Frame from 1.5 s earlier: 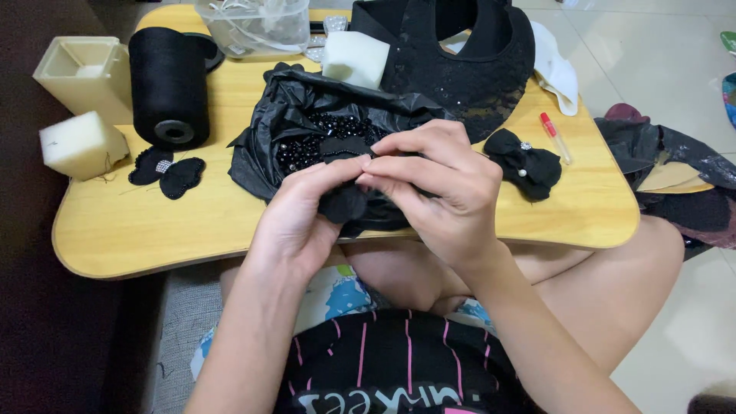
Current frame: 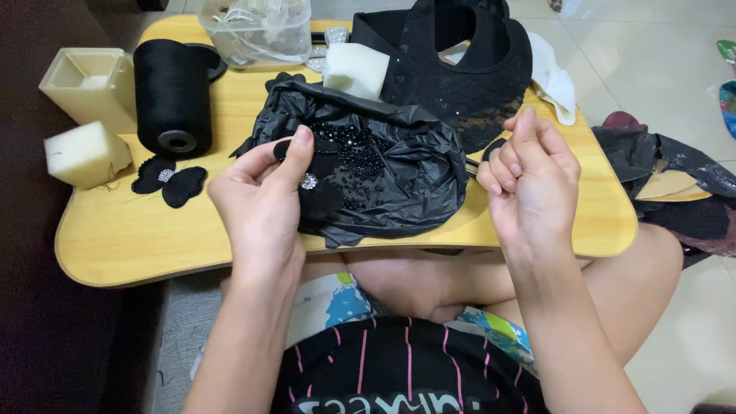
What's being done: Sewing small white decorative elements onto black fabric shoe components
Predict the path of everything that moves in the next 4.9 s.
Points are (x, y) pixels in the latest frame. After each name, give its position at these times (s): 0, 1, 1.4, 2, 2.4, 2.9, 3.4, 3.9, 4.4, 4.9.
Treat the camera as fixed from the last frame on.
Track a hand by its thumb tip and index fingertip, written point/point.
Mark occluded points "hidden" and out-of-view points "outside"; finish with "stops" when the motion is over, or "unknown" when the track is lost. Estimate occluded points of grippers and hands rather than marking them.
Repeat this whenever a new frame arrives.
black fabric bow with round rhinestone center: (308, 181) (362, 199) (365, 203) (371, 209) (372, 214) (378, 211) (370, 213) (374, 212) (283, 190) (325, 193)
sewing needle with black thread: hidden hidden (375, 156) (381, 161) (381, 162) (380, 158) (378, 167) (436, 155) (492, 143) hidden
left hand: (304, 140)/(302, 144) (371, 165)/(374, 161) (365, 175)/(372, 170) (370, 183)/(375, 175) (372, 185)/(374, 179) (364, 174)/(379, 181) (371, 181)/(368, 181) (371, 178)/(367, 179) (272, 160)/(273, 159) (317, 165)/(320, 162)
right hand: (533, 113)/(513, 127) (387, 166)/(379, 178) (389, 166)/(383, 177) (398, 169)/(398, 177) (395, 172)/(395, 177) (396, 170)/(396, 174) (390, 172)/(390, 174) (388, 169)/(386, 172) (462, 138)/(463, 143) (495, 102)/(486, 110)

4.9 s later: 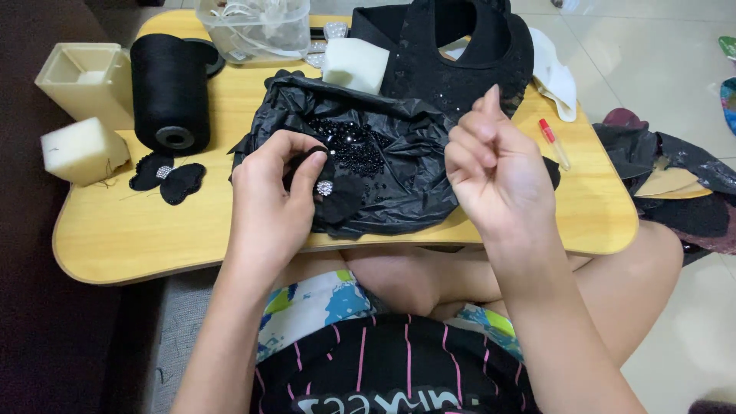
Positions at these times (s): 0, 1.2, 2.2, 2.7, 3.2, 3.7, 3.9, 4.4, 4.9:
black fabric bow with round rhinestone center: (324, 187) (344, 185) (360, 175) (355, 167) (359, 177) (368, 191) (368, 196) (359, 207) (351, 230)
sewing needle with black thread: hidden (352, 158) (359, 135) (350, 131) (359, 143) hidden hidden hidden (547, 78)
left hand: (316, 159)/(320, 156) (333, 158)/(328, 148) (349, 159)/(351, 138) (340, 153)/(342, 131) (345, 159)/(347, 144) (363, 179)/(378, 160) (367, 185)/(382, 165) (355, 190)/(361, 172) (356, 206)/(366, 200)
right hand: (498, 95)/(489, 104) (369, 174)/(357, 180) (371, 158)/(367, 162) (393, 142)/(383, 128) (403, 155)/(407, 117) (385, 152)/(378, 150) (390, 150)/(383, 154) (507, 94)/(499, 112) (547, 80)/(528, 97)

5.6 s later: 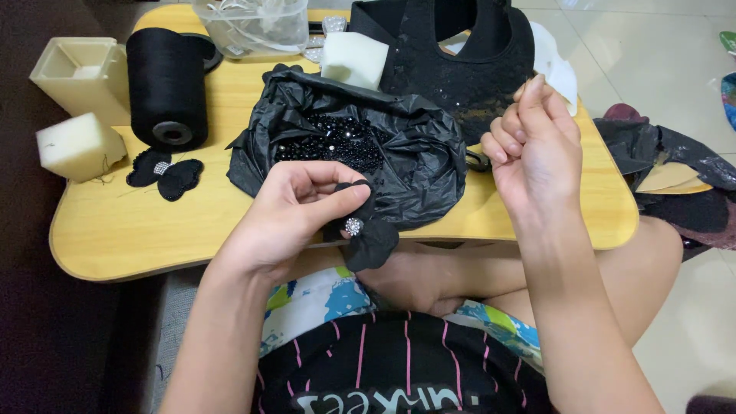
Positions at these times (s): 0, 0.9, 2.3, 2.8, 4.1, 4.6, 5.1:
black fabric bow with round rhinestone center: (354, 227) (351, 219) (339, 119) (332, 87) (439, 77) (399, 70) (405, 53)
sewing needle with black thread: (546, 74) hidden (489, 45) hidden (555, 74) (533, 60) hidden
left hand: (362, 195)/(368, 195) (370, 189)/(373, 187) (348, 94)/(356, 99) (343, 65)/(350, 72) (431, 57)/(458, 49) (408, 81)/(414, 62) (412, 62)/(411, 78)
right hand: (542, 77)/(526, 97) (536, 83)/(521, 102) (496, 54)/(487, 56) (461, 32)/(454, 38) (571, 73)/(558, 79) (539, 65)/(530, 67) (548, 58)/(538, 61)

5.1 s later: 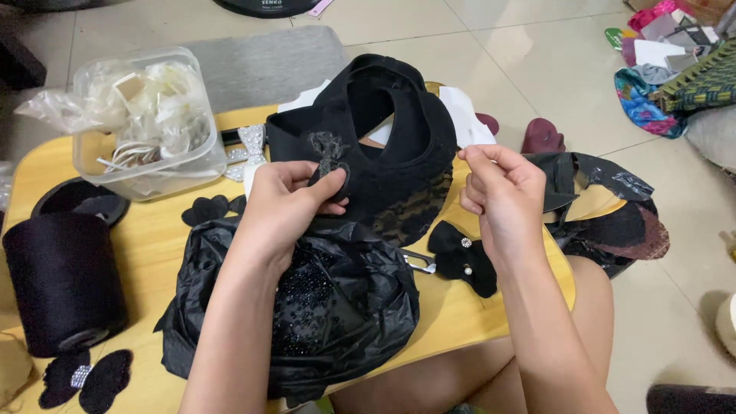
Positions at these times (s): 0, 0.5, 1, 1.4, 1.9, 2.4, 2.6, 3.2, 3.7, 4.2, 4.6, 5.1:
black fabric bow with round rhinestone center: (329, 161) (335, 159) (329, 162) (326, 156) (333, 150) (333, 149) (332, 149) (331, 150) (333, 151) (337, 151) (342, 150) (361, 159)
left hand: (339, 172)/(341, 181) (349, 166)/(350, 179) (344, 170)/(347, 180) (337, 163)/(346, 181) (346, 160)/(355, 172) (344, 160)/(354, 170) (343, 158)/(354, 170) (343, 160)/(355, 171) (346, 159)/(356, 172) (349, 160)/(359, 173) (354, 161)/(365, 172) (373, 169)/(378, 180)
right hand: (471, 150)/(462, 153) (470, 152)/(460, 153) (471, 145)/(463, 147) (458, 141)/(452, 135) (392, 179)/(386, 174) (395, 178)/(389, 175) (393, 178)/(389, 175) (390, 181)/(385, 180) (392, 180)/(387, 179) (394, 182)/(389, 181) (396, 184)/(391, 179) (384, 180)/(401, 165)

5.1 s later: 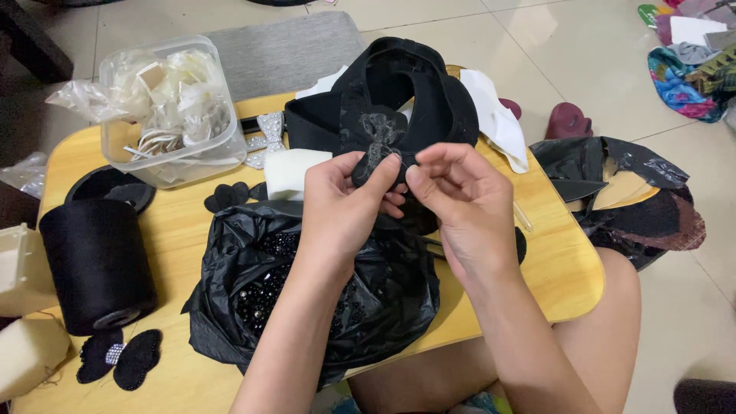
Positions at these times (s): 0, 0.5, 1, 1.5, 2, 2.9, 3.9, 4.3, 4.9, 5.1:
black fabric bow with round rhinestone center: (381, 147) (378, 150) (340, 141) (350, 142) (372, 141) (356, 146) (374, 148) (376, 152) (329, 155) (322, 156)
sewing needle with black thread: (403, 160) (404, 154) (404, 147) (394, 165) (394, 167) (394, 171) (424, 148) hidden hidden hidden
left hand: (393, 157)/(397, 169) (391, 167)/(393, 176) (361, 153)/(363, 166) (373, 155)/(376, 166) (391, 157)/(394, 162) (373, 161)/(370, 167) (390, 166)/(387, 171) (390, 169)/(390, 173) (344, 170)/(348, 172) (341, 170)/(346, 178)
right hand: (404, 169)/(422, 153) (414, 137)/(413, 134) (411, 166)/(397, 164) (403, 179)/(390, 185) (436, 163)/(413, 141) (408, 182)/(397, 186) (436, 165)/(414, 155) (492, 147)/(484, 143) (541, 126)/(539, 125) (455, 142)/(448, 142)

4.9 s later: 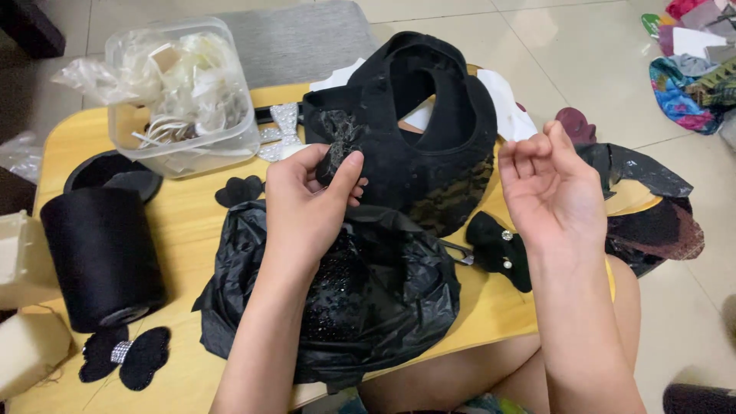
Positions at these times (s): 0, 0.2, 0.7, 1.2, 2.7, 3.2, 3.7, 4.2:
black fabric bow with round rhinestone center: (340, 145) (333, 146) (348, 141) (364, 138) (361, 139) (363, 139) (374, 146) (390, 151)
left hand: (356, 161)/(358, 163) (352, 161)/(356, 169) (367, 158)/(368, 168) (382, 156)/(384, 167) (379, 157)/(381, 169) (380, 154)/(383, 165) (392, 160)/(395, 171) (406, 172)/(401, 178)
right hand: (557, 126)/(554, 125) (473, 137)/(465, 137) (399, 192)/(389, 188) (411, 189)/(402, 183) (409, 191)/(401, 185) (408, 184)/(401, 179) (410, 175)/(406, 174) (405, 171)/(412, 156)

